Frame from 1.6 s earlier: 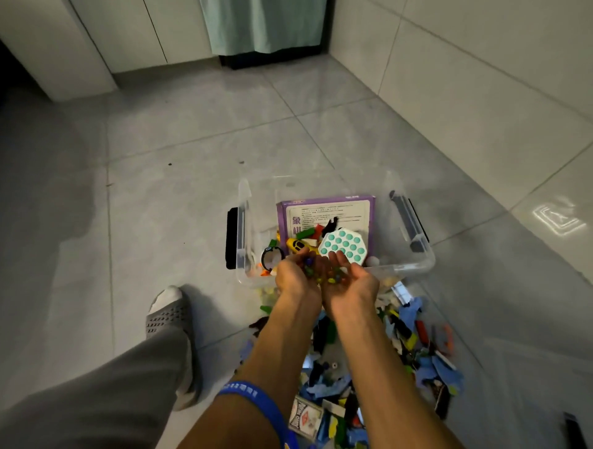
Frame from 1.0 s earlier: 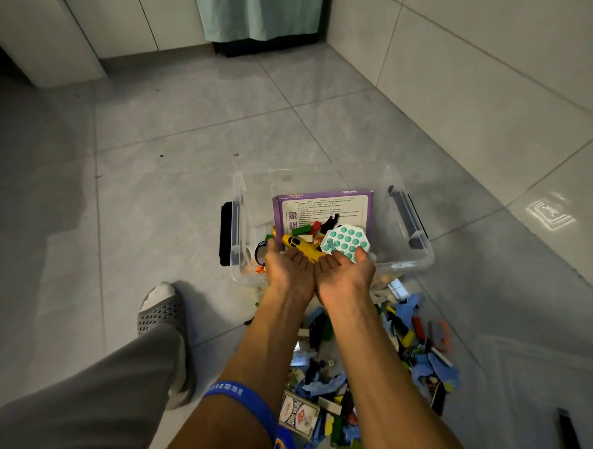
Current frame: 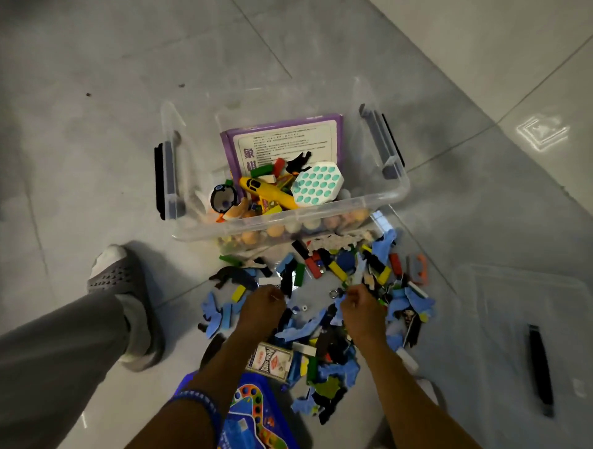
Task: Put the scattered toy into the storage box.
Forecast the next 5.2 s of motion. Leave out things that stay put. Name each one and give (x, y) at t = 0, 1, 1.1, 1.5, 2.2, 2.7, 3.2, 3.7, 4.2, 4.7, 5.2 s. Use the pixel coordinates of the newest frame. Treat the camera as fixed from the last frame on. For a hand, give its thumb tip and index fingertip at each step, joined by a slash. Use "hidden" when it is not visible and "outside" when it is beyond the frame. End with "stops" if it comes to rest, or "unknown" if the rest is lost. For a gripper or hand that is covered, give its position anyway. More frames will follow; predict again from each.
handful of dark marbles: hidden hidden hidden (307, 280) (321, 282) hidden hidden hidden hidden hidden hidden
left hand: (281, 299)/(283, 304) (314, 289)/(320, 266) (322, 269)/(323, 255) (310, 273)/(317, 274) (319, 272)/(328, 272) (357, 253)/(358, 255) (390, 259)/(373, 242) (372, 263)/(366, 261) (334, 274)/(336, 283) (281, 349)/(285, 355) (303, 312)/(294, 314)
right hand: (346, 300)/(345, 297) (336, 262)/(340, 254) (338, 262)/(339, 258) (351, 261)/(346, 263) (377, 259)/(378, 253) (420, 209)/(432, 205) (423, 240)/(417, 240) (411, 289)/(407, 286) (397, 287)/(392, 283) (376, 358)/(373, 357) (306, 335)/(313, 333)

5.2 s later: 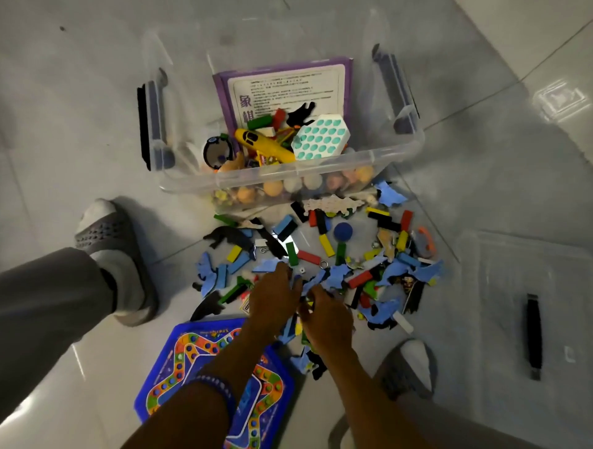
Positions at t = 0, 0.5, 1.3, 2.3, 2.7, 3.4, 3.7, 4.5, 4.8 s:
handful of dark marbles: hidden hidden hidden hidden hidden hidden (284, 294) (279, 320) (297, 313)
left hand: (300, 274)/(291, 275) (301, 273)/(294, 271) (316, 285)/(317, 289) (309, 294)/(311, 296) (308, 282)/(316, 289) unknown
right hand: (302, 296)/(309, 294) (312, 286)/(319, 295) (363, 273)/(355, 283) (319, 322)/(345, 294) (334, 282)/(335, 275) (325, 279)/(309, 275) (372, 297)/(361, 301) (359, 313)/(358, 315) (345, 298)/(349, 308)

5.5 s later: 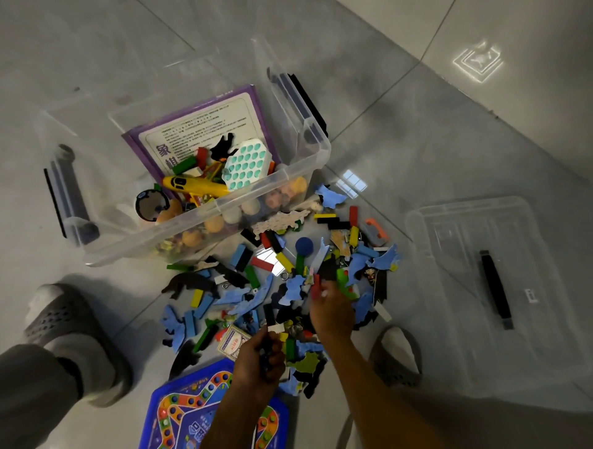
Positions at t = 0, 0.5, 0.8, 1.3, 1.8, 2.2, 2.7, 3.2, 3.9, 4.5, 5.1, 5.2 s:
handful of dark marbles: (266, 355) (262, 350) (263, 344) (261, 345) (263, 347) (262, 347) (263, 350) (269, 337) (298, 252) (215, 216) hidden hidden
handful of glass marbles: hidden hidden hidden (344, 287) hidden hidden hidden (357, 230) (333, 211) (302, 187) (199, 144) hidden
left hand: (267, 328)/(276, 337) (265, 326)/(275, 335) (265, 318)/(274, 328) (264, 319)/(272, 329) (265, 321)/(274, 331) (264, 321)/(274, 332) (266, 323)/(275, 334) (274, 304)/(287, 307) (300, 232)/(308, 241) (193, 189)/(209, 191) (141, 266)/(176, 253) (172, 306)/(196, 301)
right hand: (313, 289)/(311, 292) (318, 296)/(322, 283) (328, 280)/(335, 274) (344, 273)/(343, 276) (332, 260)/(352, 246) (331, 268)/(348, 256) (328, 292)/(340, 271) (358, 218)/(354, 218) (363, 177)/(370, 166) (300, 175)/(293, 168) (300, 235)/(273, 237) (315, 275)/(296, 283)

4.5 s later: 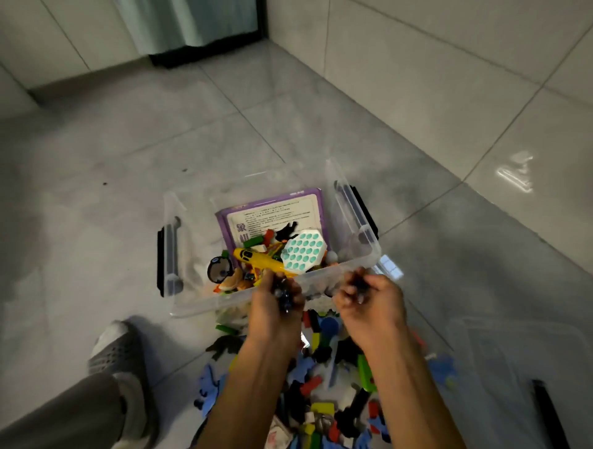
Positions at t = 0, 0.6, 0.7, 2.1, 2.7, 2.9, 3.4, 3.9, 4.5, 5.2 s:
small card box: (278, 435) (278, 435) (278, 435) (274, 385) (244, 250) stops
handful of glass marbles: (359, 287) (284, 239) hidden hidden hidden hidden hidden hidden hidden hidden
bunch of puzzle pieces and blocks: hidden hidden hidden (268, 400) (268, 400) (263, 374) (270, 355) (288, 358) (301, 353) (249, 245)
left hand: (270, 271)/(284, 276) (218, 326)/(244, 320) (228, 368)/(247, 368) (270, 386)/(257, 378) (242, 381)/(240, 371) (258, 391)/(224, 366) (289, 382)/(253, 349) (297, 380)/(299, 359) (307, 365)/(309, 333) (189, 225)/(210, 242)
right hand: (356, 275)/(353, 270) (348, 325)/(324, 322) (354, 366)/(335, 371) outside/(327, 427) (324, 403)/(330, 375) (312, 355)/(327, 319) (281, 363)/(304, 334) (286, 365)/(296, 349) (300, 339)/(306, 319) (308, 225)/(289, 230)

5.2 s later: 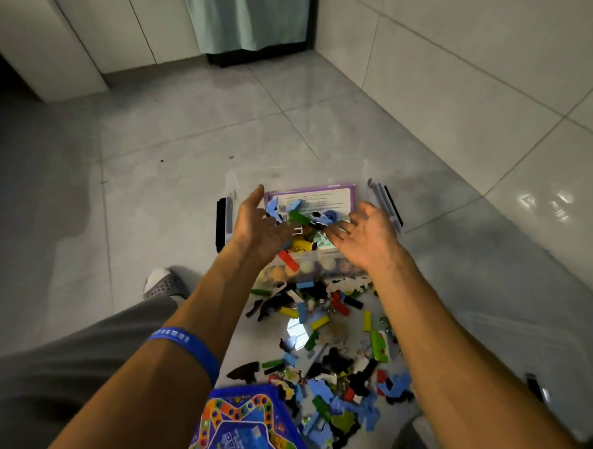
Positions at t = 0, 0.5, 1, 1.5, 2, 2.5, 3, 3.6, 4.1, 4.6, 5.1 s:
bunch of puzzle pieces and blocks: (298, 218) (316, 227) stops
handful of yellow, blue and white blocks: hidden (295, 312) (295, 312) (296, 315) (299, 315) (289, 320) (296, 302) (289, 316) (297, 298) (305, 327) (291, 269)
handful of yellow, red and black blocks: hidden (321, 322) (321, 322) (321, 323) (318, 333) (350, 321) (340, 314) (346, 312) (314, 303) (353, 354) (333, 255)
left hand: (269, 189)/(283, 204) (267, 312)/(271, 314) (285, 328)/(283, 316) (291, 314)/(295, 309) (309, 316)/(298, 309) (295, 304)/(298, 306) (305, 297)/(293, 298) (286, 293)/(295, 295) (300, 296)/(292, 280) (310, 315)/(313, 313) (279, 242)/(296, 247)
right hand: (355, 203)/(336, 207) (352, 321)/(343, 326) (309, 344)/(302, 330) (318, 326)/(317, 328) (319, 336)/(319, 321) (347, 305)/(338, 298) (339, 313)/(342, 306) (338, 293)/(331, 292) (309, 293)/(316, 285) (339, 324)/(337, 324) (336, 226)/(318, 230)

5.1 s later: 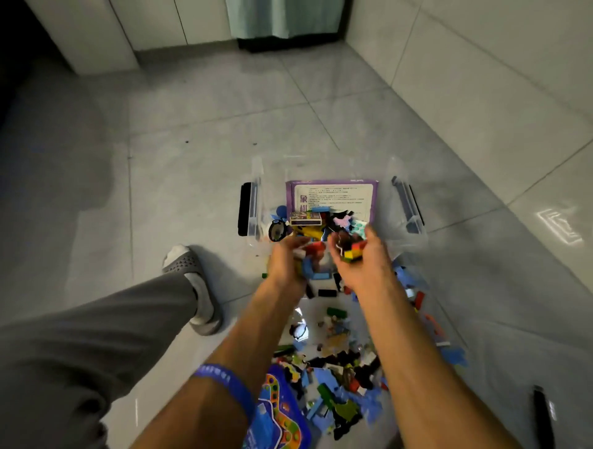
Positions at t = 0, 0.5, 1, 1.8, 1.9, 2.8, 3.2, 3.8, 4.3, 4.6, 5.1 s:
handful of yellow, blue and white blocks: (309, 257) (324, 213) (324, 213) hidden hidden hidden hidden hidden hidden hidden hidden
handful of yellow, red and black blocks: (351, 248) (336, 231) (336, 231) (336, 231) (336, 231) (336, 231) (336, 231) (336, 231) hidden hidden hidden
handful of dark and blue puzzle pieces: hidden hidden (258, 348) (283, 344) (289, 353) (300, 361) (318, 349) (310, 339) (317, 238) (321, 216) (331, 222)
handful of puzzle pieces with yellow and white blocks: hidden hidden hidden hidden hidden (358, 381) (333, 365) (341, 365) (371, 238) (338, 213) (341, 214)
left hand: (305, 228)/(322, 235) (268, 319)/(273, 326) (273, 358)/(257, 338) (285, 345)/(290, 346) (299, 347)/(294, 357) (303, 346)/(305, 351) (324, 347)/(316, 340) (312, 332)/(314, 340) (314, 211)/(329, 215) (289, 179)/(310, 186) (287, 291)/(277, 281)
right hand: (363, 217)/(344, 220) (340, 346)/(339, 354) (326, 402)/(331, 412) (330, 374)/(333, 353) (320, 372)/(326, 349) (360, 362)/(356, 365) (325, 361)/(340, 357) (339, 353)/(341, 352) (376, 219)/(355, 209) (397, 209)/(371, 210) (393, 286)/(396, 283)

